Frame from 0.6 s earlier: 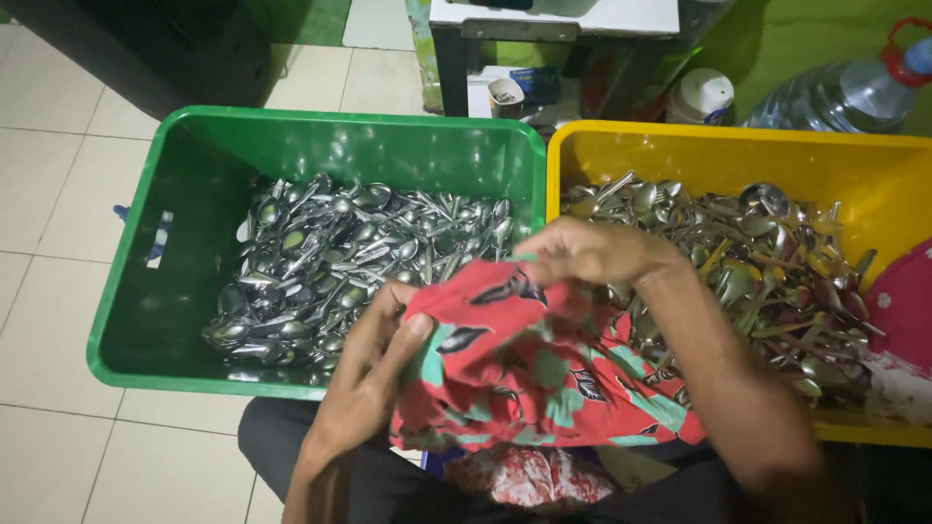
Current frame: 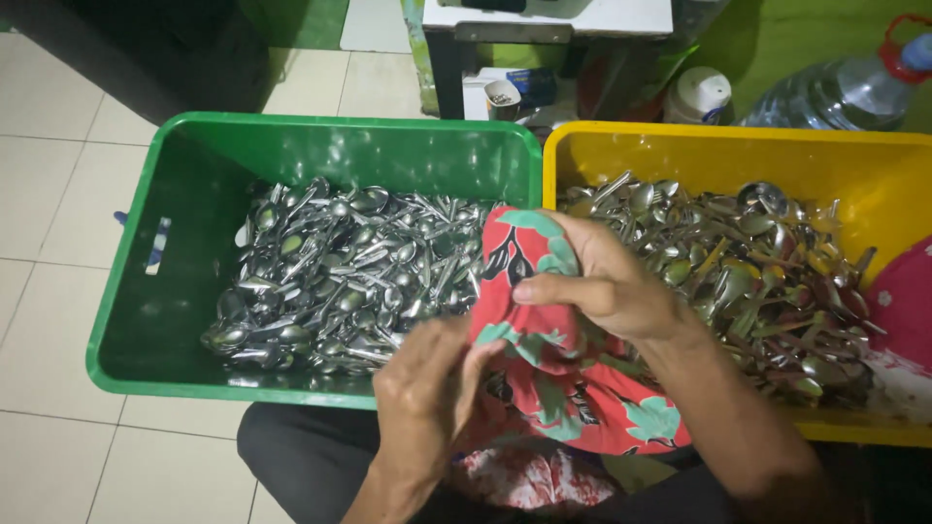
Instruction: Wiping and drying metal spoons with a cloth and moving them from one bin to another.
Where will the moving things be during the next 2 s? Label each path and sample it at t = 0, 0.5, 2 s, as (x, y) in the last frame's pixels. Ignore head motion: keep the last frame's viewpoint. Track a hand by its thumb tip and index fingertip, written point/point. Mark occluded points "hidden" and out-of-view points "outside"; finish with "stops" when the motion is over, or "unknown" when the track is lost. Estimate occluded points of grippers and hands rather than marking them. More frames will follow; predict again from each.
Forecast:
red floral cloth: (546, 349) (542, 381) (533, 355)
left hand: (495, 343)/(486, 325) (492, 358)/(502, 340) (367, 254)/(368, 249)
right hand: (524, 297)/(504, 255) (565, 352)/(472, 270) (437, 241)/(449, 234)

